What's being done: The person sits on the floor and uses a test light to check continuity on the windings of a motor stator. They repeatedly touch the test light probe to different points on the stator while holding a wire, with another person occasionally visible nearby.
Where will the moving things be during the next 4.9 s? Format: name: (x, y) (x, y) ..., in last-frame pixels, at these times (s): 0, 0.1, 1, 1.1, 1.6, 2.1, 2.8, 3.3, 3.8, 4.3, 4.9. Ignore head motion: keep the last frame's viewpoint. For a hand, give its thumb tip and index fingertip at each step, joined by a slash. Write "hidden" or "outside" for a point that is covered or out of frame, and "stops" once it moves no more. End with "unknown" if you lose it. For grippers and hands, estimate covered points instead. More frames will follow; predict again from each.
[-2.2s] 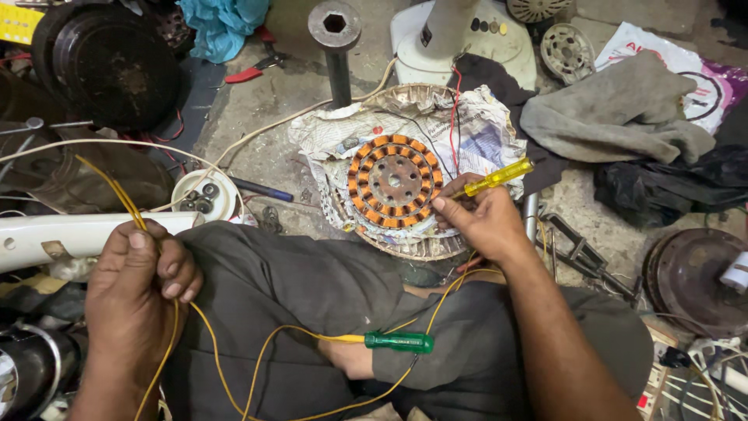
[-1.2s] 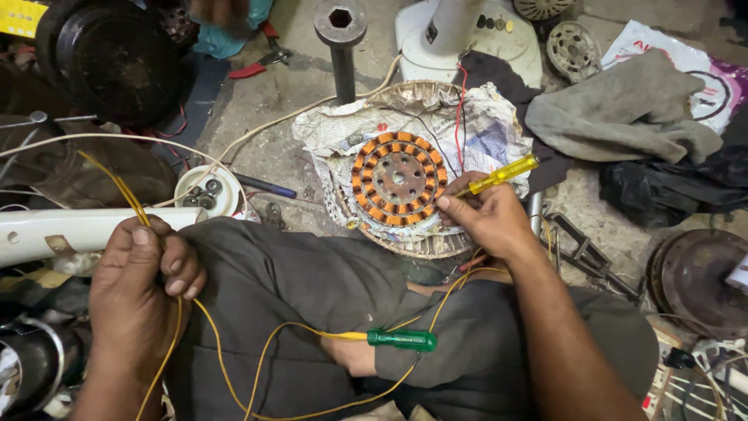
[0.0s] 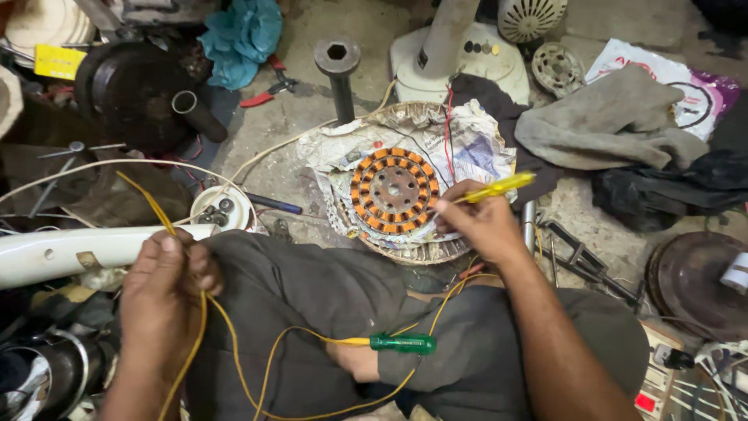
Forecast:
yellow-handled tester screwdriver: (497, 188) (520, 192) (550, 225) (521, 223) (491, 237) (492, 243) (489, 241) (490, 240) (495, 235) stops
yellow test lead wires: (234, 339) (249, 342) (408, 381) (405, 380) (402, 376) stops
left hand: (169, 238)/(189, 242) (197, 248)/(216, 249) (292, 254)/(285, 242) (303, 264)/(298, 251) (324, 280)/(320, 264) (351, 274)/(348, 261) (337, 274)/(333, 258) (341, 284)/(338, 272) (340, 282)/(337, 268) (341, 271)/(338, 255) (334, 254)/(332, 240)
right hand: (441, 203)/(442, 199) (462, 207)/(457, 198) (506, 220)/(510, 225) (485, 226)/(490, 228) (464, 239)/(471, 240) (468, 242)/(480, 250) (466, 241)/(479, 244) (467, 239)/(477, 239) (470, 237)/(478, 236) (471, 234)/(481, 229) (469, 237)/(478, 239)

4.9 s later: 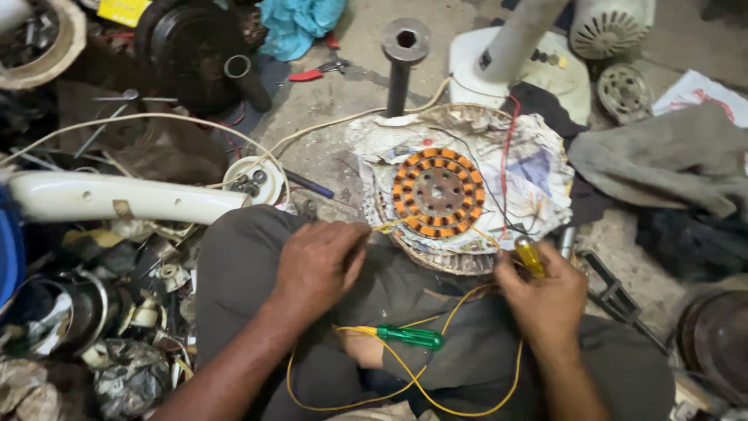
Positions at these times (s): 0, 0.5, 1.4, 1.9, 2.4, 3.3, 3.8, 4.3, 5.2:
yellow-handled tester screwdriver: (531, 258) (512, 253) (512, 251) (515, 252) (516, 253) (512, 260) (512, 259) (512, 259) (502, 271)
left hand: (362, 248)/(364, 233) (355, 266)/(365, 248) (355, 260)/(359, 245) (355, 251)/(357, 234) (355, 252)/(357, 233) (348, 235)/(349, 219) (365, 227)/(365, 218) (354, 224)/(356, 215) (355, 219)/(354, 208)
right hand: (502, 254)/(511, 258) (491, 252)/(501, 249) (491, 250)/(502, 248) (494, 251)/(504, 249) (495, 252)/(504, 250) (497, 254)/(511, 258) (496, 254)/(508, 257) (496, 254)/(508, 257) (483, 262)/(502, 258)

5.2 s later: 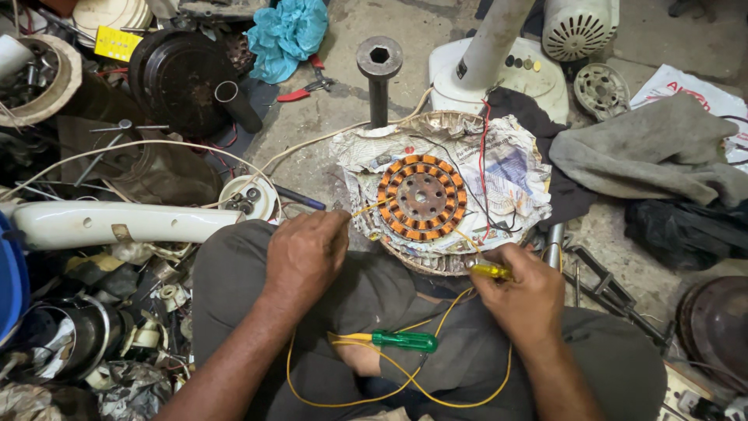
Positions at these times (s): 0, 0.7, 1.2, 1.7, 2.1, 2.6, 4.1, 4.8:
yellow-handled tester screwdriver: (492, 271) (476, 276) (552, 255) (526, 273) (590, 281) (581, 279) (609, 258) (498, 265)
yellow test lead wires: (411, 378) (418, 371) (387, 395) (483, 358) (503, 365) (499, 361) (431, 405) (407, 380)
left hand: (344, 230)/(343, 219) (341, 230)/(341, 215) (384, 265)/(385, 264) (482, 291)/(480, 274) (371, 233)/(374, 200) (384, 224)/(385, 214) (379, 243)/(374, 241) (362, 272)/(355, 271)
right hand: (473, 263)/(491, 258) (477, 274)/(492, 265) (519, 261)/(510, 271) (505, 277)/(494, 277) (563, 279)/(546, 276) (555, 277)/(543, 277) (565, 249)/(560, 260) (483, 263)/(497, 255)

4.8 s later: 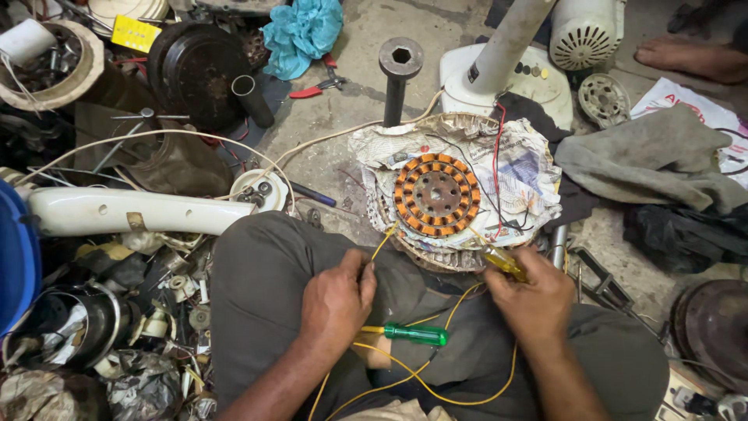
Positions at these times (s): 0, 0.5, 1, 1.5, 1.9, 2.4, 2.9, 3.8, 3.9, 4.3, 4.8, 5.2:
yellow-handled tester screwdriver: (505, 264) (504, 261) (504, 263) (504, 262) (504, 262) (510, 254) (515, 232) (497, 237) stops
right hand: (490, 262)/(504, 255) (491, 259)/(505, 252) (491, 261)/(504, 252) (494, 260)/(505, 254) (495, 261)/(506, 254) (498, 257)/(508, 245) (501, 244)/(518, 227) (485, 248)/(505, 232) (485, 248)/(503, 236) stops

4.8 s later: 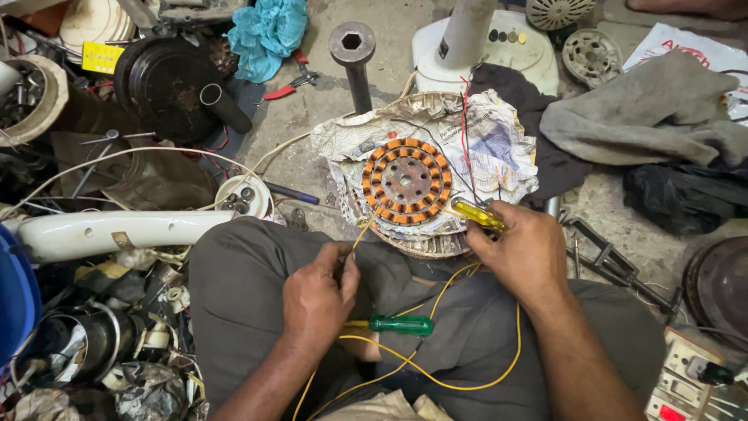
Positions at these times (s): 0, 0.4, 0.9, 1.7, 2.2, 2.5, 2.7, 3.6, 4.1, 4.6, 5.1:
yellow-handled tester screwdriver: (479, 216) (480, 215) (478, 219) (498, 196) (491, 197) (490, 199) (489, 197) (494, 197) (494, 198) (494, 199) (485, 211)
right hand: (470, 226)/(488, 217) (471, 226)/(489, 216) (469, 227)/(485, 222) (480, 209)/(495, 192) (476, 209)/(489, 193) (476, 209)/(490, 195) (476, 207)/(490, 193) (477, 205)/(494, 193) (476, 206)/(493, 193) (478, 209)/(493, 197) (471, 224)/(482, 212)

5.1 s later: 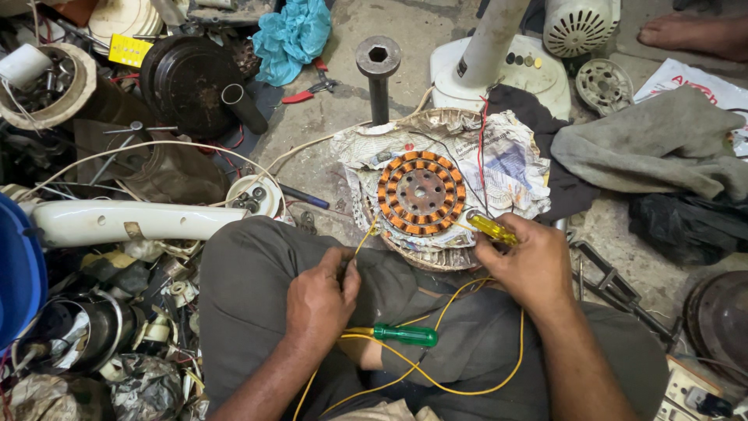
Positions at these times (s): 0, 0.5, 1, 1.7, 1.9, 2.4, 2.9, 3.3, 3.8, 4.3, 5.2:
yellow-handled tester screwdriver: (493, 229) (492, 231) (506, 216) stops
right hand: (479, 241)/(490, 230) (477, 242)/(488, 229) (489, 223)/(505, 211) (488, 224)/(502, 212) (488, 227)/(500, 212) (485, 228)/(499, 213) (487, 226)/(500, 212) (486, 226)/(499, 210) (487, 224)/(503, 212) stops

